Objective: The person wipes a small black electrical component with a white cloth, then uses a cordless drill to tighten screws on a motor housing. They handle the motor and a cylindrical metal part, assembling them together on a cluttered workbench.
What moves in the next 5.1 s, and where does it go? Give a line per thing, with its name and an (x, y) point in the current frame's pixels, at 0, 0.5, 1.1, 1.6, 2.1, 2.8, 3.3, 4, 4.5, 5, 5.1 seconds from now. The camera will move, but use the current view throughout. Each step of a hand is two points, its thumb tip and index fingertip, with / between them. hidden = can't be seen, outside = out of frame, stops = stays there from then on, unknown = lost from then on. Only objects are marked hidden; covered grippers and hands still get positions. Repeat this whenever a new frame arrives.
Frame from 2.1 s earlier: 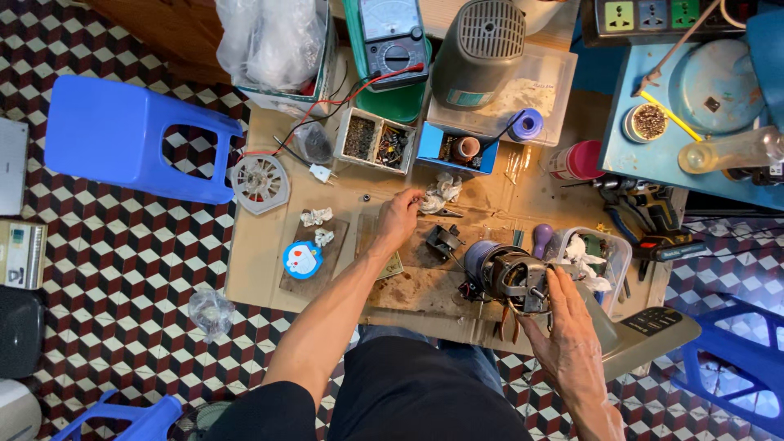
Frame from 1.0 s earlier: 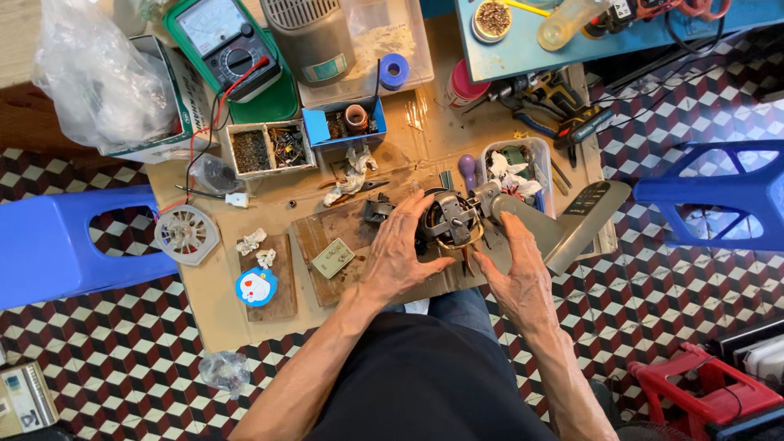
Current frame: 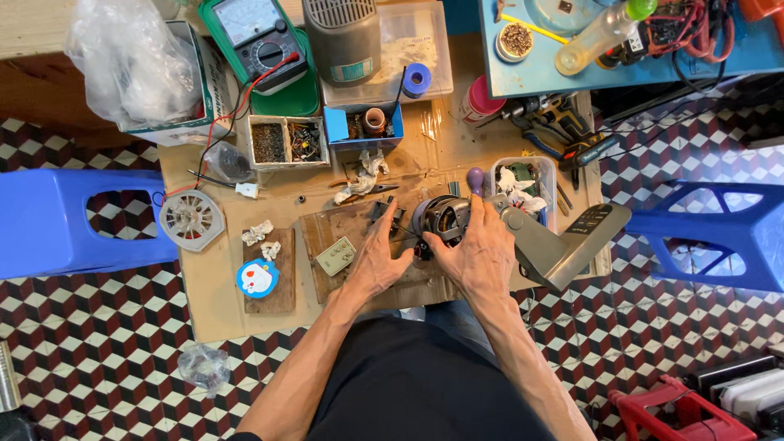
metal fan motor with attached grey stand: (448, 222) (456, 219) (482, 229) (511, 234) (546, 262) (618, 331) (618, 337) (726, 367) (640, 222) (682, 221) (675, 222)
small black electrical component with bracket: (383, 213) (383, 213) (383, 213) (383, 213) (383, 213) hidden hidden (462, 274) (459, 244) (459, 241) (453, 245)
left hand: (411, 253)/(392, 199) (415, 251)/(399, 205) (418, 237)/(411, 219) (429, 227)/(414, 208) (431, 227)/(419, 204) (416, 220)/(404, 206) (446, 280)/(453, 246) (465, 284)/(459, 256) (457, 255)/(446, 231) (458, 248)/(443, 225) (451, 249)/(436, 231)
right hand: (429, 240)/(478, 192) (438, 232)/(476, 197) (465, 237)/(505, 210) (486, 238)/(526, 215) (528, 263)/(562, 240) (629, 341)/(643, 305) (622, 355)/(647, 311) (728, 386)/(762, 311) (647, 238)/(668, 193) (692, 228)/(702, 190) (687, 231)/(701, 191)

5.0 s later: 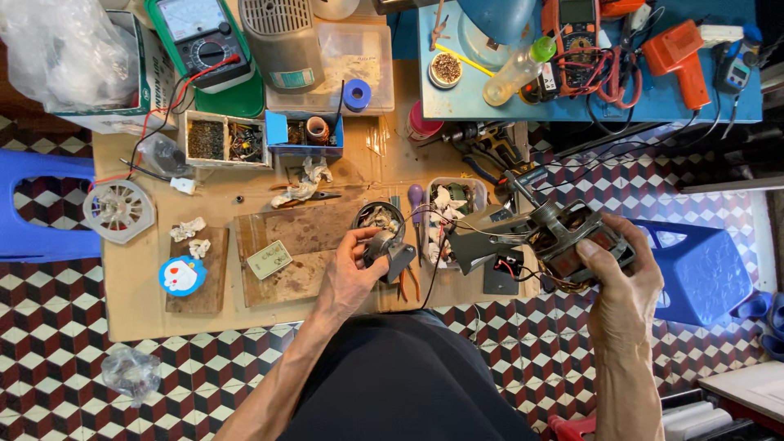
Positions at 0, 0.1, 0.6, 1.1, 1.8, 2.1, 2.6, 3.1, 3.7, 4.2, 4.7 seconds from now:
metal fan motor with attached grey stand: (582, 246) (575, 247) (577, 243) (508, 231) (443, 234) (444, 235) (446, 240) (448, 238) (451, 246) (438, 251) (421, 248)
small black electrical component with bracket: (388, 252) (385, 256) (432, 244) hidden hidden hidden hidden hidden hidden hidden hidden
left hand: (387, 259)/(378, 236) (383, 260)/(373, 242) (441, 252)/(425, 237) (413, 257)/(409, 241) (411, 215)/(433, 205) (417, 209)/(429, 208) (422, 213)/(437, 209) (424, 212)/(435, 207) (432, 224)/(435, 217) (430, 234)/(417, 223) (428, 247)/(412, 234)
right hand: (586, 252)/(603, 220) (580, 254)/(600, 220) (569, 259)/(603, 208) (492, 258)/(520, 199) (425, 261)/(455, 204) (424, 261)/(455, 206) (428, 266)/(455, 211) (430, 266)/(460, 211) (434, 279)/(464, 217) (419, 280)/(453, 227) (408, 280)/(439, 223)

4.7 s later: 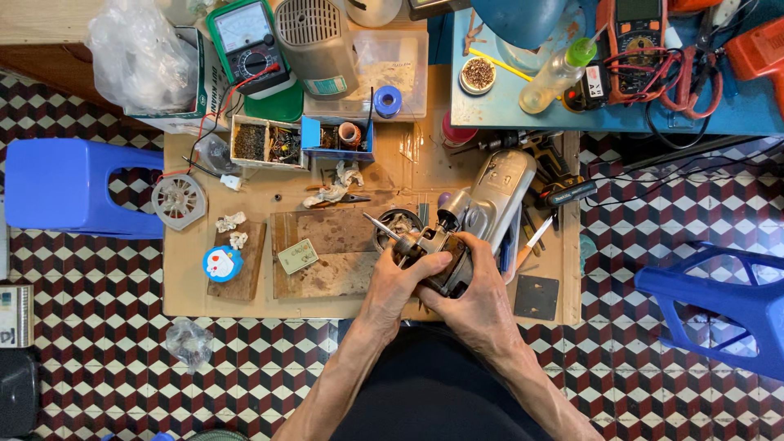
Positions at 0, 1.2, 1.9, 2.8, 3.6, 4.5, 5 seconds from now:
metal fan motor with attached grey stand: (437, 260) (430, 247) (444, 226) (382, 248) (381, 235) (404, 233) (403, 233)
left hand: (441, 259)/(431, 244) (409, 301)/(411, 248) (435, 284)/(414, 243) (377, 261)/(378, 246) (370, 246)/(372, 231) (397, 232)/(380, 222) (413, 243)/(377, 223)
right hand: (420, 291)/(460, 235) (407, 271)/(455, 227) (411, 234)/(464, 210) (354, 264)/(407, 231) (431, 234)/(443, 175) (446, 264)/(468, 231) (447, 263)/(472, 233)

